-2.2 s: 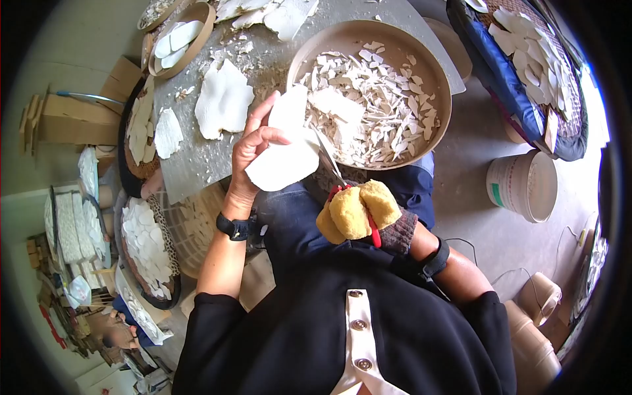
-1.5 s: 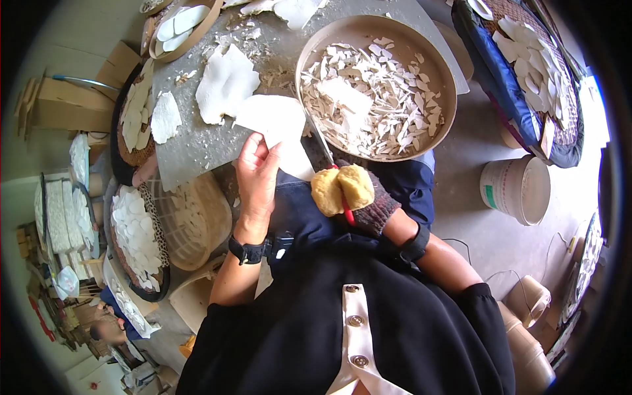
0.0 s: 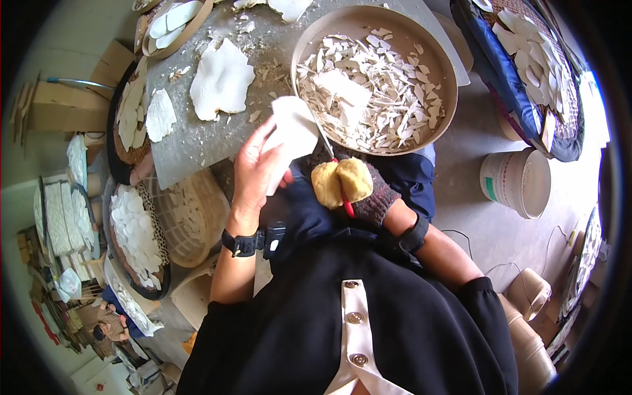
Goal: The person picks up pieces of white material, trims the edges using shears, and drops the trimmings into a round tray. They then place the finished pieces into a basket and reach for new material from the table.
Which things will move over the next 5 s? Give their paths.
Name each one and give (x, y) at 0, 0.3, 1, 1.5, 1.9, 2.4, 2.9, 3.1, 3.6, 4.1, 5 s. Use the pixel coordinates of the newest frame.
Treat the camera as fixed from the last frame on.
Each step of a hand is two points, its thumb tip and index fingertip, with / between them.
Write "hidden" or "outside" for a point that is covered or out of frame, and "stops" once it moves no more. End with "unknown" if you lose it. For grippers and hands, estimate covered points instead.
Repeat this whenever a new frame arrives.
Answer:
red shears with yellow padded handles: (336, 166) (334, 166) (335, 165) (345, 191) (346, 195) (346, 218) (363, 218) (366, 195) (330, 172) (336, 156) (311, 162)
smooth oblong white slice: (291, 136) (289, 141) (283, 160) (259, 199) (183, 189) hidden hidden hidden hidden hidden hidden
medium white offcut slice: (343, 93) (343, 93) (343, 93) (343, 93) (343, 93) (343, 93) (339, 79) (288, 120) (283, 159) (287, 135) (260, 145)
left hand: (285, 145)/(277, 120) (284, 151)/(280, 125) (276, 169)/(282, 139) (243, 200)/(267, 176) (176, 197)/(178, 184) (258, 101)/(262, 91) (323, 68)/(319, 57) (280, 96)/(273, 74) (275, 147)/(269, 118) (287, 157)/(285, 147) (265, 161)/(261, 153)
right hand: (327, 195)/(324, 178) (328, 189)/(326, 180) (331, 178)/(319, 180) (349, 203)/(343, 201) (349, 223)/(349, 213) (348, 231)/(344, 214) (365, 228)/(359, 211) (368, 194)/(359, 190) (325, 192)/(314, 188) (320, 185)/(319, 169) (305, 187)/(298, 177)

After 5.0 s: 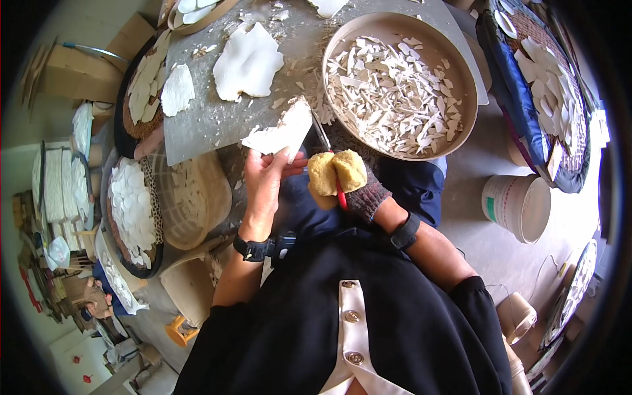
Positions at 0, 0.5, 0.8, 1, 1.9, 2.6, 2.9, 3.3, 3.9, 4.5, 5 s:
red shears with yellow padded handles: (331, 156) (326, 157) (325, 159) (331, 158) (359, 159) (358, 157) (360, 156) (369, 151) (355, 163) (333, 163) (338, 186)
medium white offcut slice: (283, 131) (272, 128) (270, 117) (285, 115) (332, 110) (329, 121) (340, 114) (348, 114) (323, 117) (298, 139) (164, 198)
left hand: (288, 147)/(284, 139) (263, 141)/(255, 129) (267, 125)/(249, 112) (279, 119)/(261, 101) (332, 114)/(325, 90) (325, 117)/(324, 104) (335, 112)/(325, 100) (344, 113)/(333, 102) (319, 110)/(299, 87) (295, 136)/(291, 112) (206, 133)/(199, 115)
right hand: (321, 180)/(315, 170) (314, 187)/(309, 172) (318, 177)/(315, 171) (321, 176)/(316, 173) (349, 174)/(340, 174) (346, 180)/(338, 169) (349, 174)/(340, 163) (357, 171)/(349, 155) (347, 178)/(338, 173) (325, 187)/(320, 177) (336, 186)/(329, 192)

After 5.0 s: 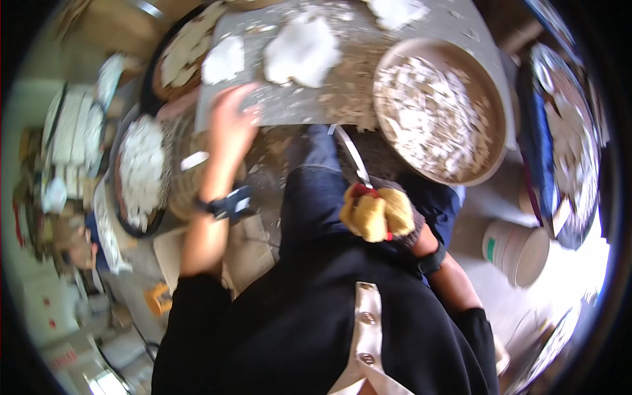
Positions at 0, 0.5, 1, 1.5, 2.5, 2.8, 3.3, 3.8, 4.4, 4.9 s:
red shears with yellow padded handles: (369, 190) (400, 212) (394, 175) (367, 174) (363, 184) (360, 186) (380, 196) (409, 178) (477, 213) (473, 229)
small ragged white fragment: hidden hidden (347, 105) (345, 123) (301, 142) hidden hidden hidden hidden hidden
large lobed white sheet: (301, 52) (301, 52) (301, 52) (301, 52) (301, 52) (301, 52) (308, 47) (346, 54) (430, 194) (439, 232)
left hand: (256, 106)/(253, 87) (414, 113)/(406, 111) (344, 109)/(335, 96) (339, 129)/(334, 113) (296, 142)/(299, 132) (218, 114)/(211, 99) (287, 52)/(284, 56) (280, 39)/(291, 46) (384, 103)/(393, 90) (416, 114)/(417, 108)
right hand: (368, 190)/(359, 193) (385, 212)/(379, 209) (400, 181)/(386, 180) (356, 191)/(350, 185) (357, 216)/(356, 195) (359, 216)/(357, 196) (375, 220)/(377, 204) (411, 186)/(396, 180) (455, 220)/(456, 203) (472, 245)/(466, 224)

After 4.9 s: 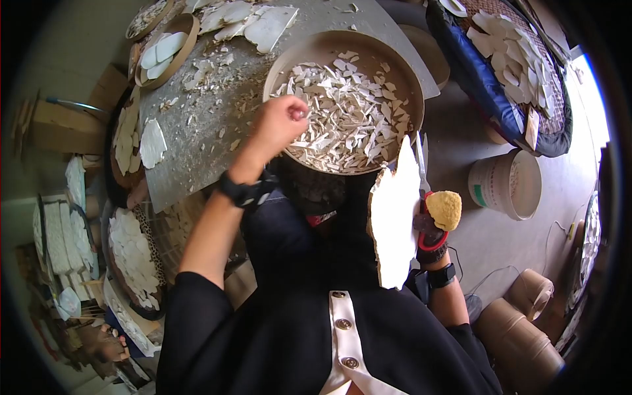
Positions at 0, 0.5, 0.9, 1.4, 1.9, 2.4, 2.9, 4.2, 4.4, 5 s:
red shears with yellow padded handles: (428, 197) (419, 187) (429, 188) (426, 188) (380, 173) (412, 161) (410, 170) (386, 173) (386, 171) (379, 179)
large lobed white sheet: (395, 215) (388, 208) (395, 204) (386, 201) (308, 169) (364, 159) (356, 172) (337, 188) (338, 187) (320, 198)
rounded off-white slices: (229, 15) (229, 15) (229, 15) (229, 15) (229, 15) (229, 15) (224, 13) (206, 78) stops
small jagged white slice: hidden hidden hidden (188, 77) (188, 77) (193, 76) (251, 58) stops
tiny white chip: hidden hidden hidden hidden hidden hidden hidden (169, 100) (174, 102) (206, 90)
left hand: (304, 124)/(304, 117) (312, 130)/(316, 111) (286, 129)/(287, 115) (330, 124)/(335, 102) (236, 219)/(256, 167) (205, 81)/(191, 84) (230, 36)/(238, 14) (167, 100)/(169, 97) (170, 106)/(171, 103) (204, 96)/(206, 93)
right hand: (433, 213)/(419, 195) (429, 200)/(408, 186) (429, 204)/(419, 188) (405, 206)/(404, 186) (348, 190)/(350, 178) (364, 170)/(368, 165) (366, 170)/(368, 165) (366, 189)/(364, 176) (369, 193)/(366, 180) (350, 192)/(342, 175)

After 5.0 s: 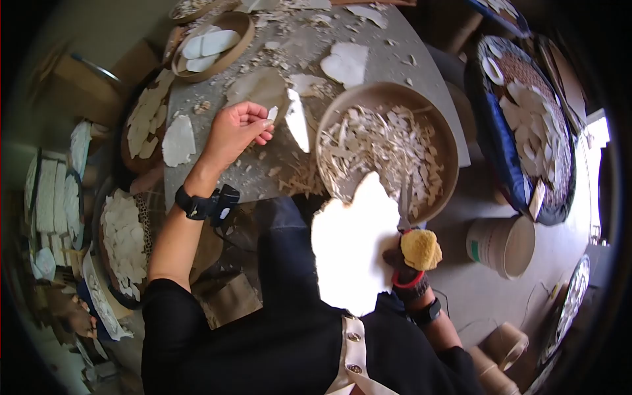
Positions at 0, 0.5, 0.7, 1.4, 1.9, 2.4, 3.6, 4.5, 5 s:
red shears with yellow padded handles: (409, 237) (416, 238) (399, 234) (371, 251) (398, 254) (398, 260) (390, 244) (389, 254) (381, 253)
large lobed white sheet: (354, 245) (361, 220) (340, 219) (304, 202) (340, 187) (340, 208) (334, 211) (323, 196) (328, 197)
left hand: (269, 121)/(270, 118) (325, 241)/(325, 202) (326, 259)/(323, 232) (290, 230)/(276, 202) (318, 215)/(316, 187) (305, 192)/(325, 149) (311, 227)/(301, 197) (281, 188)/(290, 204) (293, 197)/(298, 209)
right hand: (381, 244)/(376, 225) (380, 249)/(383, 226) (370, 256)/(373, 232) (384, 260)/(368, 252) (396, 267)/(388, 252) (413, 267)/(400, 259) (393, 252)/(384, 244) (405, 254)/(393, 249) (390, 256)/(374, 251)

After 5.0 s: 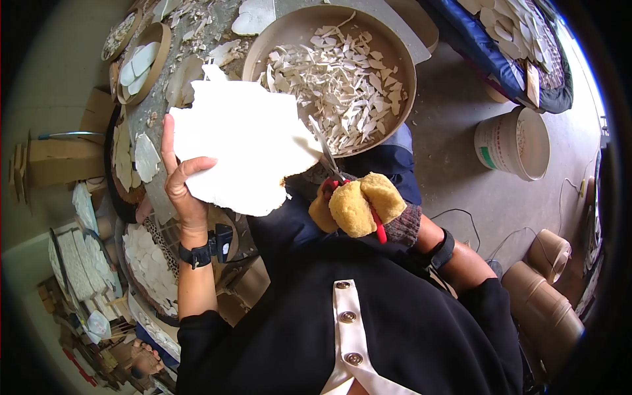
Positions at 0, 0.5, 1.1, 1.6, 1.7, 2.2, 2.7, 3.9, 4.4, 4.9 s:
red shears with yellow padded handles: (346, 186) (352, 172) (347, 164) (336, 168) (337, 169) (306, 189) (298, 198) (312, 211) (302, 214) (304, 171)
large lobed white sheet: (243, 146) (233, 140) (266, 179) (248, 159) (242, 160) (204, 156) (199, 165) (197, 218) (198, 212) (216, 166)
left hand: (206, 161)/(215, 171) (198, 166)/(181, 142) (234, 207)/(208, 159) (219, 201)/(192, 171) (210, 198)/(185, 171) (214, 182)/(203, 164) (205, 191)/(193, 172) (169, 209)/(170, 170) (176, 192)/(174, 168) (223, 204)/(218, 189)
right hand: (358, 186)/(336, 186) (360, 179)/(345, 177) (347, 187)/(327, 172) (335, 190)/(318, 180) (328, 196)/(318, 183) (317, 198)/(301, 197) (299, 219)/(292, 214) (322, 207)/(303, 212) (318, 225)/(302, 221) (301, 188)/(289, 182)

